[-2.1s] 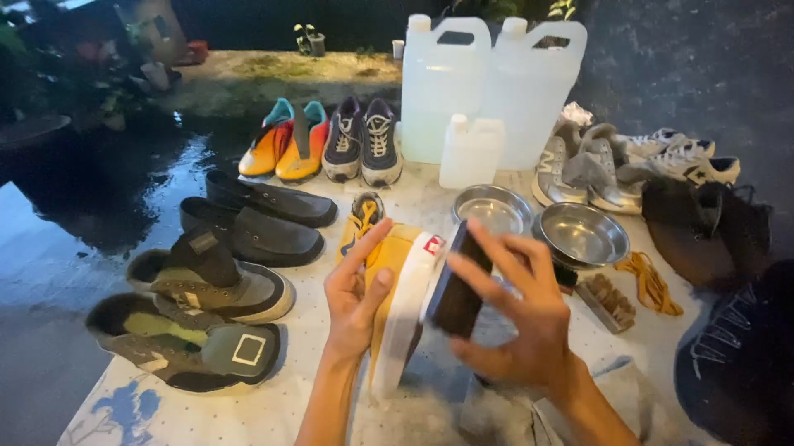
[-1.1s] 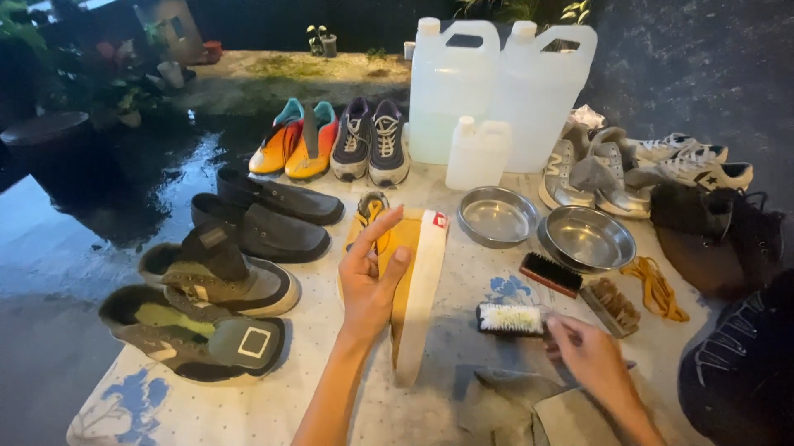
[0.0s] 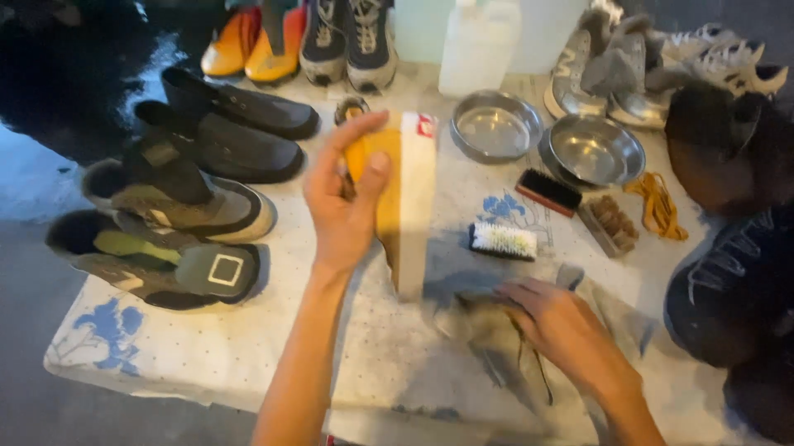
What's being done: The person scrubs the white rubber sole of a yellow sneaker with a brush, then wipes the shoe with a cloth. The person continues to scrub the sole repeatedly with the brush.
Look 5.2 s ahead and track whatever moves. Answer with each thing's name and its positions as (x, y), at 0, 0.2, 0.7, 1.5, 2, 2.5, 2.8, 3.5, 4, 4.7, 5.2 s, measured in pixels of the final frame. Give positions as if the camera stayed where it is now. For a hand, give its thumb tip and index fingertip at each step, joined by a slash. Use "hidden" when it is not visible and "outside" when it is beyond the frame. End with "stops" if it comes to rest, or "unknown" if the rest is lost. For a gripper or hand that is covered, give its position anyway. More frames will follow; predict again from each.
yellow sneaker without laces: (399, 201) (403, 216) (425, 224) (402, 224) (400, 211) (399, 207) (391, 194) (400, 168) (405, 166) (412, 214) (404, 236)
grey wiping cloth: (527, 337) (531, 330) (480, 252) (376, 262) (412, 216) (430, 290) (445, 309) (427, 266) (409, 268) (437, 247) (412, 239)
left hand: (379, 156)/(378, 121) (388, 167)/(389, 130) (424, 191)/(426, 154) (417, 179)/(418, 133) (395, 159)/(402, 122) (378, 145)/(384, 107) (367, 118)/(367, 83) (378, 86)/(381, 59) (383, 88)/(387, 61) (395, 158)/(397, 116) (409, 176)/(398, 127)
right hand: (507, 309)/(495, 290) (554, 274)/(559, 263) (511, 169)/(522, 135) (455, 210)/(439, 160) (418, 250)/(414, 218) (413, 307)/(408, 281) (501, 302)/(496, 271) (413, 294)/(402, 267) (417, 258)/(413, 229) (498, 157)/(488, 117) (454, 254)/(454, 222)

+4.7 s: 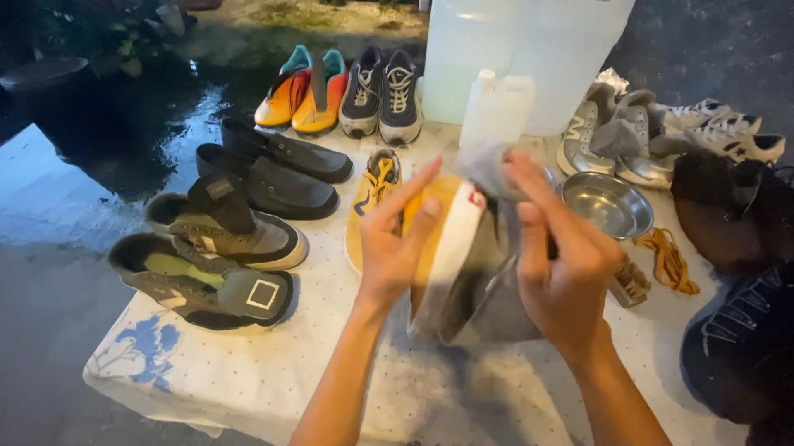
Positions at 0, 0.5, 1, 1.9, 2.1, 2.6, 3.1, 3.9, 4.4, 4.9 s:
yellow sneaker without laces: (444, 250) (437, 269) (445, 279) (451, 271) (467, 260) (452, 227) (474, 236) (471, 233) (463, 264) (452, 255)
grey wiping cloth: (494, 258) (474, 247) (522, 304) (503, 316) (439, 385) (477, 385) (451, 333) (467, 331) (525, 319) (480, 327)
left hand: (434, 202)/(435, 168) (445, 217)/(437, 176) (430, 259)/(433, 216) (470, 225)/(484, 208) (476, 226)/(496, 194) (478, 188)/(501, 158) (495, 192)/(512, 160) (475, 128)/(471, 111) (492, 163)/(473, 129) (443, 152)/(435, 136)
right hand: (522, 204)/(514, 172) (482, 286)/(483, 258) (560, 277)/(567, 235) (455, 355)/(445, 328) (473, 393)/(465, 362) (502, 363)/(531, 338) (471, 302)/(476, 299) (467, 288)/(473, 280) (495, 244)/(519, 207) (461, 308)/(447, 298)

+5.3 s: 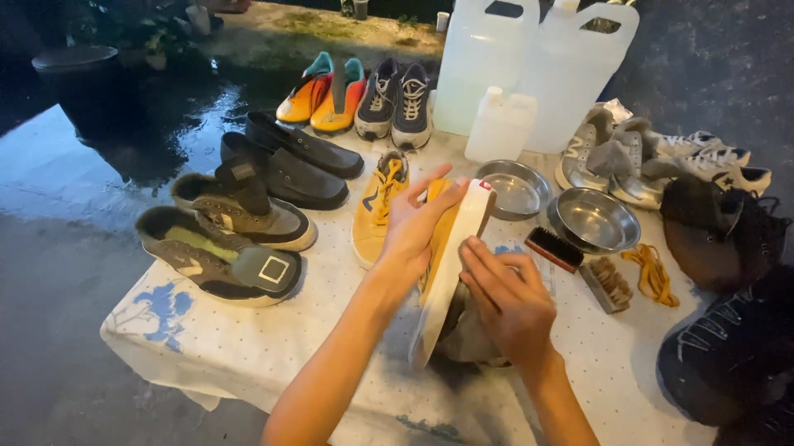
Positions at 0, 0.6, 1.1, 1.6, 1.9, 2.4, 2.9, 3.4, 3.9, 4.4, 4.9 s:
yellow sneaker without laces: (452, 260) (455, 257) (454, 223) (493, 244) (512, 257) (466, 264) (450, 262) (433, 258) (429, 259) (435, 257) (440, 254)
black scrub brush with white bristles: (512, 284) (512, 284) (512, 284) (512, 284) (512, 284) (512, 284) (512, 284) (512, 284) (514, 283) (541, 255) (533, 270)
grey wiping cloth: (474, 325) (469, 318) (508, 390) (519, 385) stops
left hand: (468, 182)/(448, 166) (467, 220)/(447, 164) (501, 207)/(524, 142) (557, 232)/(581, 175) (468, 202)/(477, 165) (458, 268)/(469, 225) (452, 237)/(433, 238) (429, 221)/(422, 231) (430, 230)/(397, 225) (441, 238)/(421, 226) (454, 221)/(412, 216)
right hand: (462, 268)/(462, 251) (449, 318)/(438, 305) (529, 389)/(514, 366) (549, 241)/(562, 217) (581, 257)/(580, 234) (527, 231)/(516, 217) (486, 208)/(478, 210) (496, 250)/(505, 212) (519, 304)/(527, 278) (548, 277)/(561, 251) (554, 264)/(536, 240)

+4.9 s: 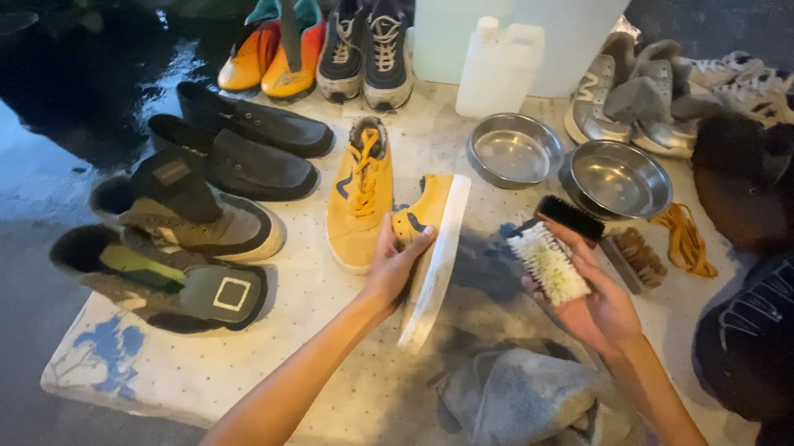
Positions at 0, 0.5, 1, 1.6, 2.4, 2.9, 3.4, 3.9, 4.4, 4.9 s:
black scrub brush with white bristles: (547, 263) (528, 254) (528, 244) (539, 257) (540, 252) (529, 270) (533, 252) (527, 255) (505, 287) (476, 295)
left hand: (447, 218)/(395, 206) (440, 242)/(431, 218) (447, 253)/(448, 221) (442, 245)/(453, 226) (442, 245)/(449, 215) (440, 240)/(450, 218) (442, 242)/(449, 219) (445, 242)/(447, 214) (442, 239)/(447, 213) (435, 236)/(447, 211)
right hand: (574, 257)/(549, 225) (605, 271)/(517, 211) (609, 244)/(533, 224) (603, 239)/(515, 217) (592, 246)/(519, 219) (590, 269)/(512, 244) (579, 243)/(511, 229) (574, 246)/(507, 229) (540, 346)/(500, 263) (485, 356)/(465, 272)

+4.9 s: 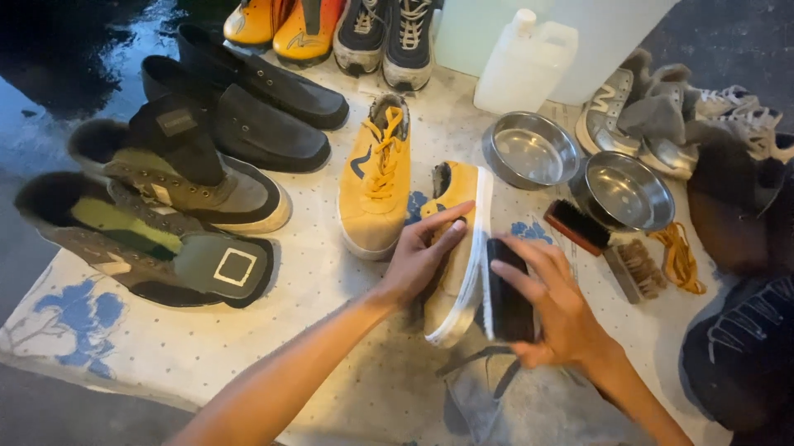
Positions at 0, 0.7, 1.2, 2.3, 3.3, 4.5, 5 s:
black scrub brush with white bristles: (507, 291) (492, 278) (495, 283) (508, 270) (512, 301) (505, 287) (523, 261)
left hand: (464, 226)/(474, 203) (466, 232)/(473, 203) (467, 231)/(475, 203) (477, 236)/(480, 204) (479, 236)/(479, 204) stops
right hand: (515, 354)/(499, 266) (487, 333)/(482, 256) (475, 328)/(484, 258) (487, 306)/(496, 248) (508, 357)/(507, 269) (482, 329)/(504, 258) (501, 299)/(512, 232)

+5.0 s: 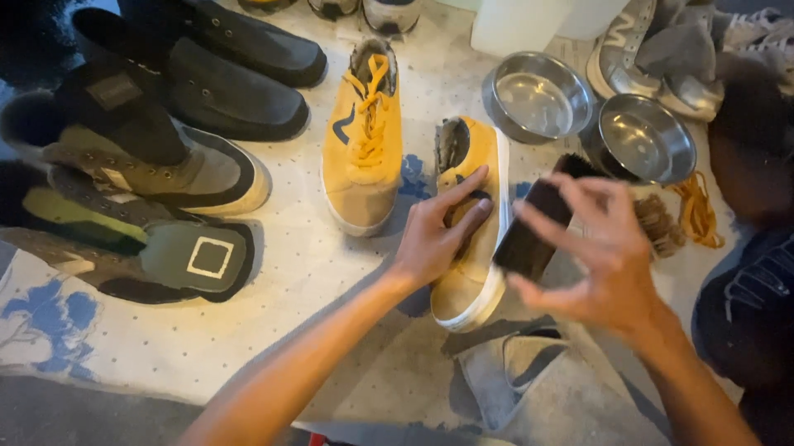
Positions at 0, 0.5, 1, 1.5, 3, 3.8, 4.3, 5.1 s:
yellow sneaker without laces: (470, 223) (473, 224) (471, 224) (459, 224) stops
black scrub brush with white bristles: (532, 232) (534, 205) (543, 195) (511, 227) (482, 273) (539, 249) (516, 243) (548, 250)
left hand: (487, 209)/(484, 167) (486, 207)/(483, 165) (484, 206)/(480, 166) (463, 195)/(462, 163) (460, 195)/(454, 163) (465, 192)/(459, 162) (462, 193)/(455, 158) (457, 193)/(453, 163)
right hand: (507, 273)/(520, 200) (514, 243)/(523, 177) (525, 235)/(538, 169) (495, 276)/(511, 206) (459, 319)/(482, 260) (530, 311)/(570, 219) (541, 306)/(515, 200) (548, 443)/(522, 360)

